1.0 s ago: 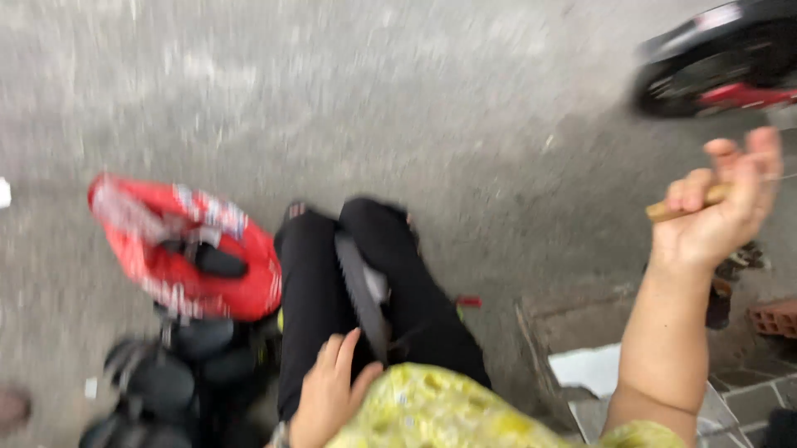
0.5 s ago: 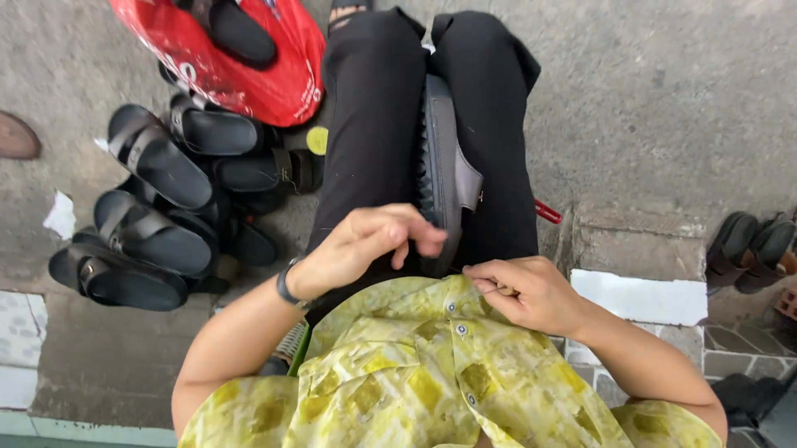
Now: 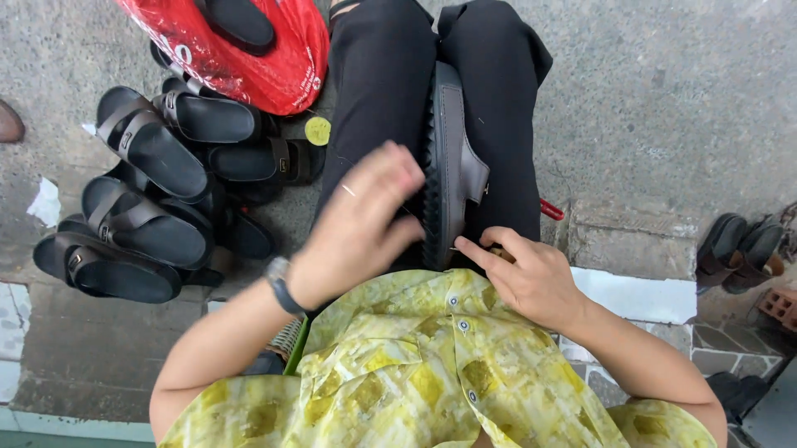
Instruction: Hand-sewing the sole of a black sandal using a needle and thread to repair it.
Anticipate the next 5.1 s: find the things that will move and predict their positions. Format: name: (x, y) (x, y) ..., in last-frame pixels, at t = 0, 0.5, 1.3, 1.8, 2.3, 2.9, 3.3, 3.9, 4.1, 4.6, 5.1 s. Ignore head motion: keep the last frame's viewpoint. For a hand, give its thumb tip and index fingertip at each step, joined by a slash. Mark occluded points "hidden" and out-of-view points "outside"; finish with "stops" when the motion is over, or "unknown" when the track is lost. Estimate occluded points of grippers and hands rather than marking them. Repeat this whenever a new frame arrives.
black sandal with grey strap: (450, 164) (445, 160) (436, 157) (454, 157) (468, 159) (460, 171) (451, 163) (449, 162) (444, 157) (454, 156) (463, 163)
wooden-handled sewing awl: (501, 256) hidden hidden (474, 264) (499, 253) (509, 255) (498, 253) (484, 250) (483, 255) (481, 268) (494, 266)
thin sewing thread: (497, 212) (353, 176) (329, 239) (363, 228) (352, 230) (409, 223) (364, 192) (335, 226) (337, 224) (361, 223) (348, 227)
left hand: (413, 218)/(414, 173) (449, 256)/(438, 206) (453, 255)/(445, 223) (455, 263)/(447, 269) (443, 255)/(435, 264) (390, 171)/(402, 147) (450, 257)/(441, 213) (438, 251)/(448, 244) (450, 250)/(443, 237) (456, 257)/(448, 267) (444, 260)/(433, 266)
right hand: (492, 261)/(458, 240) (488, 251)/(457, 230) (492, 255)/(471, 238) (496, 267)/(483, 255) (505, 270)/(494, 229) (503, 257)/(470, 241) (500, 253)/(466, 234) (477, 252)/(477, 235) (499, 250)/(474, 235) (508, 270)/(494, 257) (494, 276)/(481, 246)

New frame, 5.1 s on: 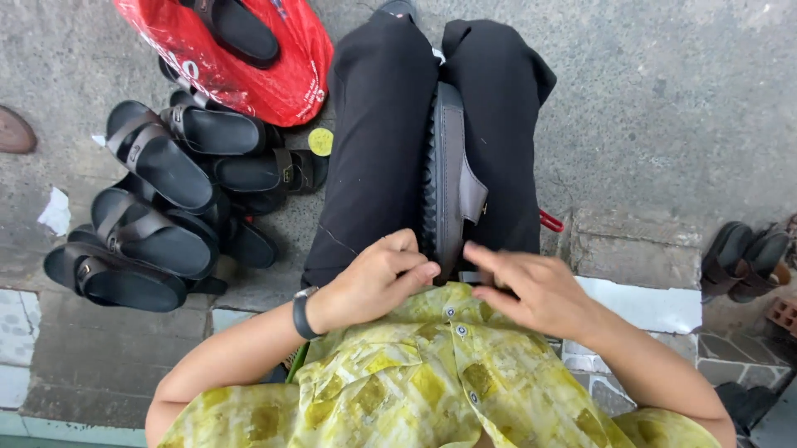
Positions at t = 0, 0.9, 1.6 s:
wooden-handled sewing awl: (483, 279) (491, 254) (468, 255)
thin sewing thread: (339, 241) (347, 215) (334, 241)
left hand: (433, 273)/(423, 279) (432, 267)/(422, 223) (423, 271)/(434, 268)
right hand: (483, 288)/(470, 258) (485, 258)/(448, 244) (463, 261)/(464, 247)

